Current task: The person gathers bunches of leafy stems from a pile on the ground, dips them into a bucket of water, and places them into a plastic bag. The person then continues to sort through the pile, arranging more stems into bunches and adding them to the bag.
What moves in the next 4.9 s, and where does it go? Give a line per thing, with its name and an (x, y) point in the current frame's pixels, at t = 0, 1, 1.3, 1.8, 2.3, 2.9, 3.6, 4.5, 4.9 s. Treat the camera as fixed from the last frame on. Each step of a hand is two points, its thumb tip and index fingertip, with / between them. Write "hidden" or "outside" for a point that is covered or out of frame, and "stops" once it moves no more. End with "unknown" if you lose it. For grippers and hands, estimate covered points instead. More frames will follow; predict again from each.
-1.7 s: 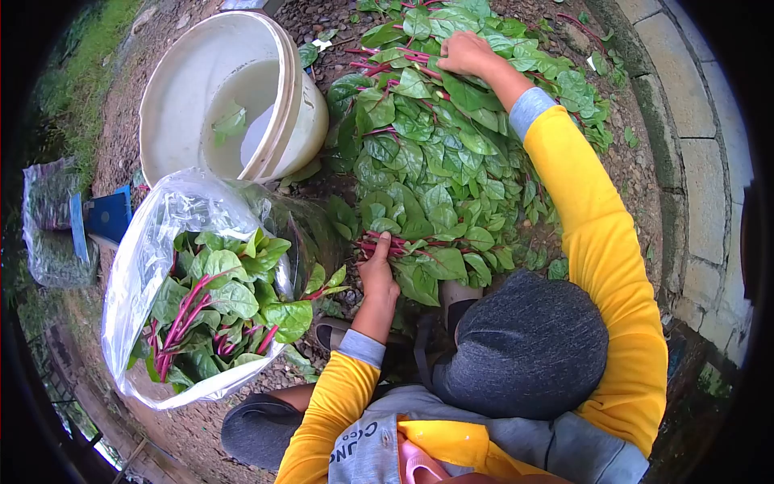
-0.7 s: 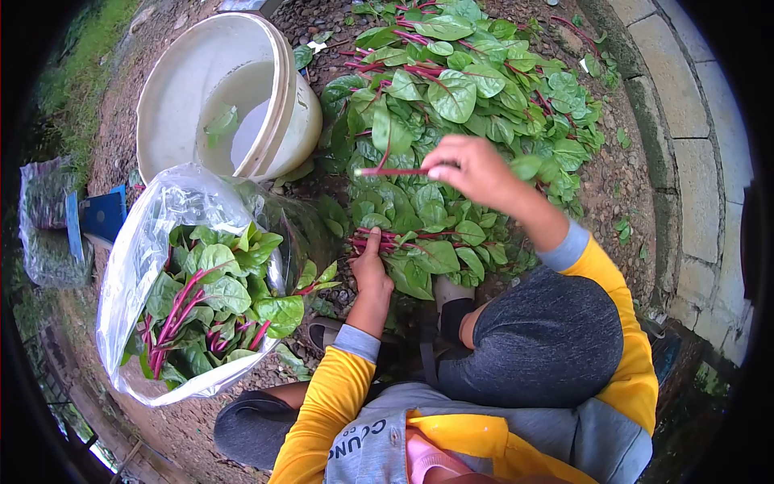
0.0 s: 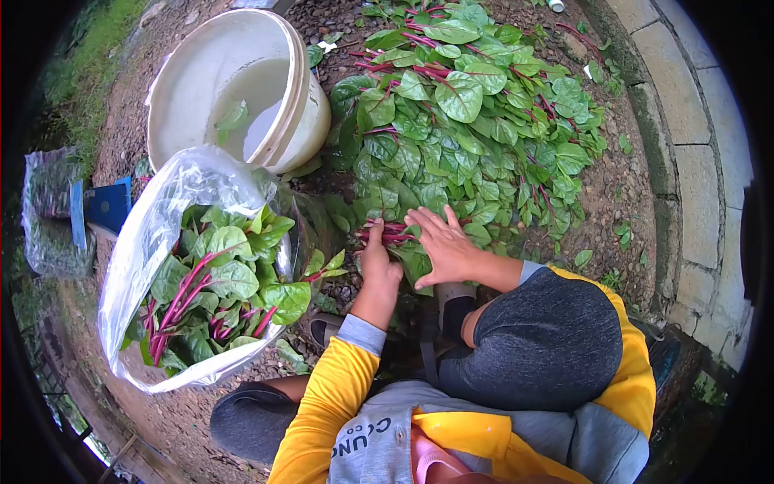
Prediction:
bunch of red-stemmed leafy greens: (414, 246) (719, 372) (644, 368) (648, 371) (652, 374) (658, 374) (692, 358) hidden (84, 333)
large clear plastic bag of greens: (212, 266) (212, 266) (212, 266) (212, 266) (212, 266) (212, 266) (215, 279) (212, 299) (197, 347)
left hand: (377, 219)/(384, 217) (360, 341)/(364, 310) (369, 336)/(367, 307) (346, 324)/(338, 301) (305, 334)/(299, 285) (189, 396)/(177, 355) (156, 373)/(132, 358) (148, 371)/(145, 354) (130, 383)/(140, 390)

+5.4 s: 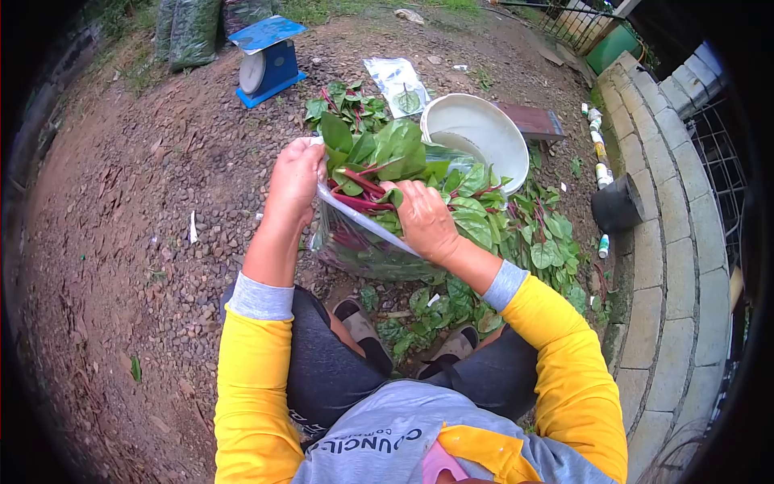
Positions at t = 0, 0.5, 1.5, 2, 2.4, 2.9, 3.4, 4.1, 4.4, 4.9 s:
bunch of red-stemmed leafy greens: (393, 175) (395, 187) (480, 199) stops
large clear plastic bag of greens: (393, 212) (392, 206) (402, 203) (424, 205) (428, 200) (443, 201) stops
bunch of red-stemmed leafy greens: hidden hidden hidden hidden hidden hidden hidden (531, 274) (510, 300) (506, 300)
left hand: (323, 140)/(327, 145) (316, 134)/(316, 136) (334, 144)/(337, 142) (323, 138)/(322, 138) (498, 269)/(528, 235) (478, 231)/(489, 219) (556, 294)/(571, 282) (510, 275)/(503, 268) (497, 263)/(498, 267) (499, 270)/(502, 269)
right hand: (403, 211)/(390, 183) (385, 217)/(385, 211) (495, 177)/(501, 174) (552, 242)/(546, 220) (534, 223)/(522, 217) (554, 198)/(547, 204) (577, 231)/(575, 229) (530, 264)/(531, 264) (508, 285)/(510, 284) (516, 275)/(517, 274)

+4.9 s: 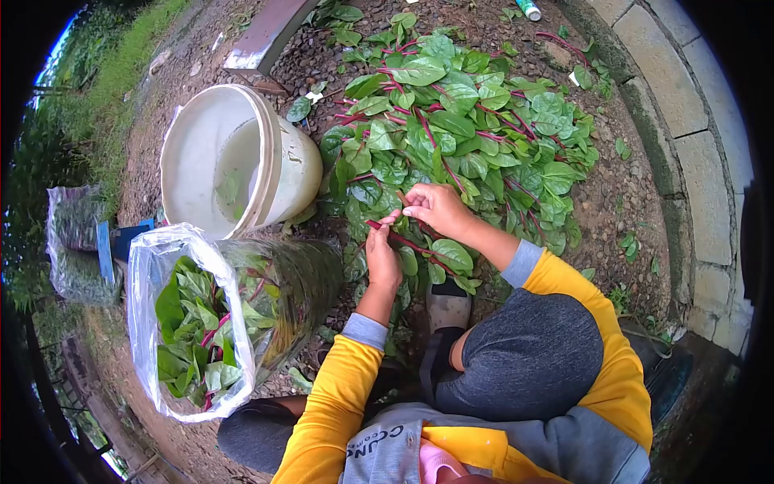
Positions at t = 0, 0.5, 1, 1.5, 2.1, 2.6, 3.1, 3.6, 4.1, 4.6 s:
bunch of red-stemmed leafy greens: (426, 250) (421, 255) (419, 255) (409, 247) (413, 255) (413, 254) (407, 259) (411, 262) (419, 276) (419, 250)
left hand: (385, 225)/(390, 214) (381, 222)/(383, 223) (376, 222)/(377, 215) (370, 223)/(367, 210) (382, 232)/(379, 222) (376, 229)/(372, 218) (374, 230)/(370, 220) (372, 246)/(370, 239) (378, 262)/(377, 256) (377, 240)/(377, 230)
right hand: (406, 212)/(410, 204) (398, 121)/(401, 111) (425, 143)/(429, 136) (417, 241)/(419, 233) (403, 126)/(399, 118) (398, 177)/(395, 170) (386, 214)/(390, 206) (404, 216)/(399, 213) (426, 226)/(423, 222) (428, 108)/(430, 102)

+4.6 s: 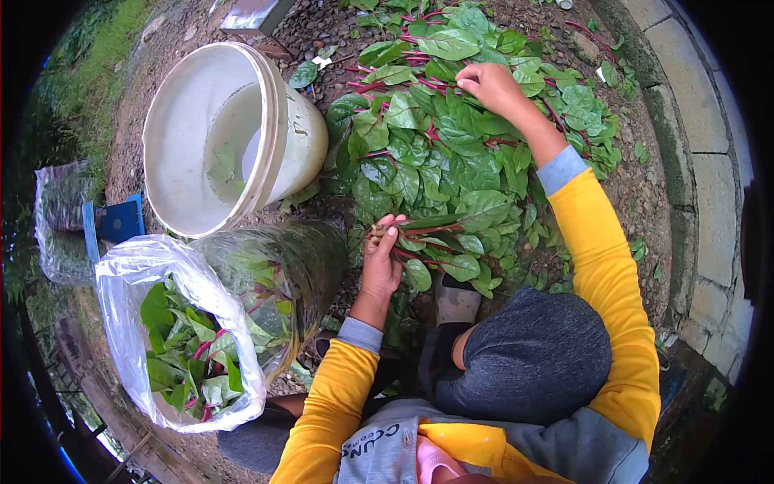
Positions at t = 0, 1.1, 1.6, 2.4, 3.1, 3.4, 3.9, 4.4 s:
bunch of red-stemmed leafy greens: (438, 242) (435, 244) (430, 254) (433, 246) (432, 253) (428, 255) (443, 249) (435, 238)
right hand: (459, 85)/(460, 78) (438, 130)/(459, 115) (399, 230)/(399, 219) (456, 126)/(457, 118) (417, 228)/(418, 222) (418, 206)/(415, 195) (466, 112)/(465, 98) (490, 95)/(490, 82)

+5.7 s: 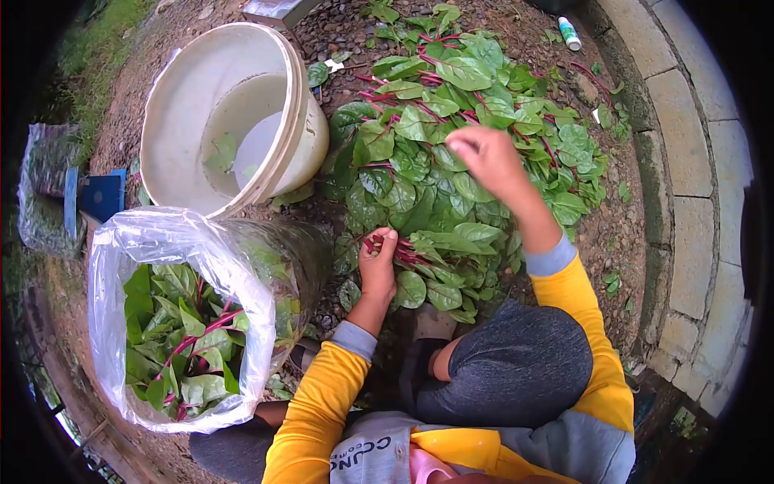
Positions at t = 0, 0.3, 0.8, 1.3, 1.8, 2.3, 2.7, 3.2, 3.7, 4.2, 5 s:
right hand: (453, 144)/(451, 139) (460, 118)/(463, 113) (482, 147)/(486, 134) (412, 238)/(421, 232) (429, 192)/(426, 186) (451, 130)/(453, 120) (484, 172)/(484, 153) (472, 161)/(468, 151) (522, 153)/(527, 143) (426, 250)/(429, 244) (497, 185)/(505, 181)

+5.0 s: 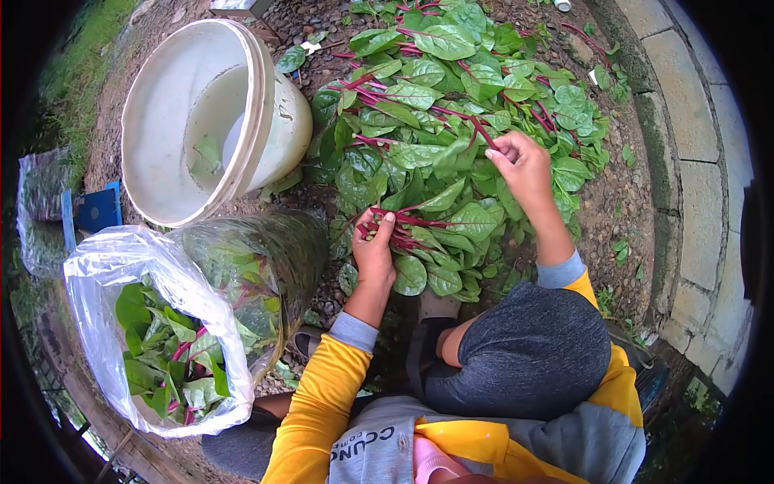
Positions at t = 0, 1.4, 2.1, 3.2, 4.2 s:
right hand: (491, 153)/(499, 148) (477, 97)/(480, 76) (480, 114)/(480, 107) (439, 229)/(444, 223) (464, 174)/(463, 167)

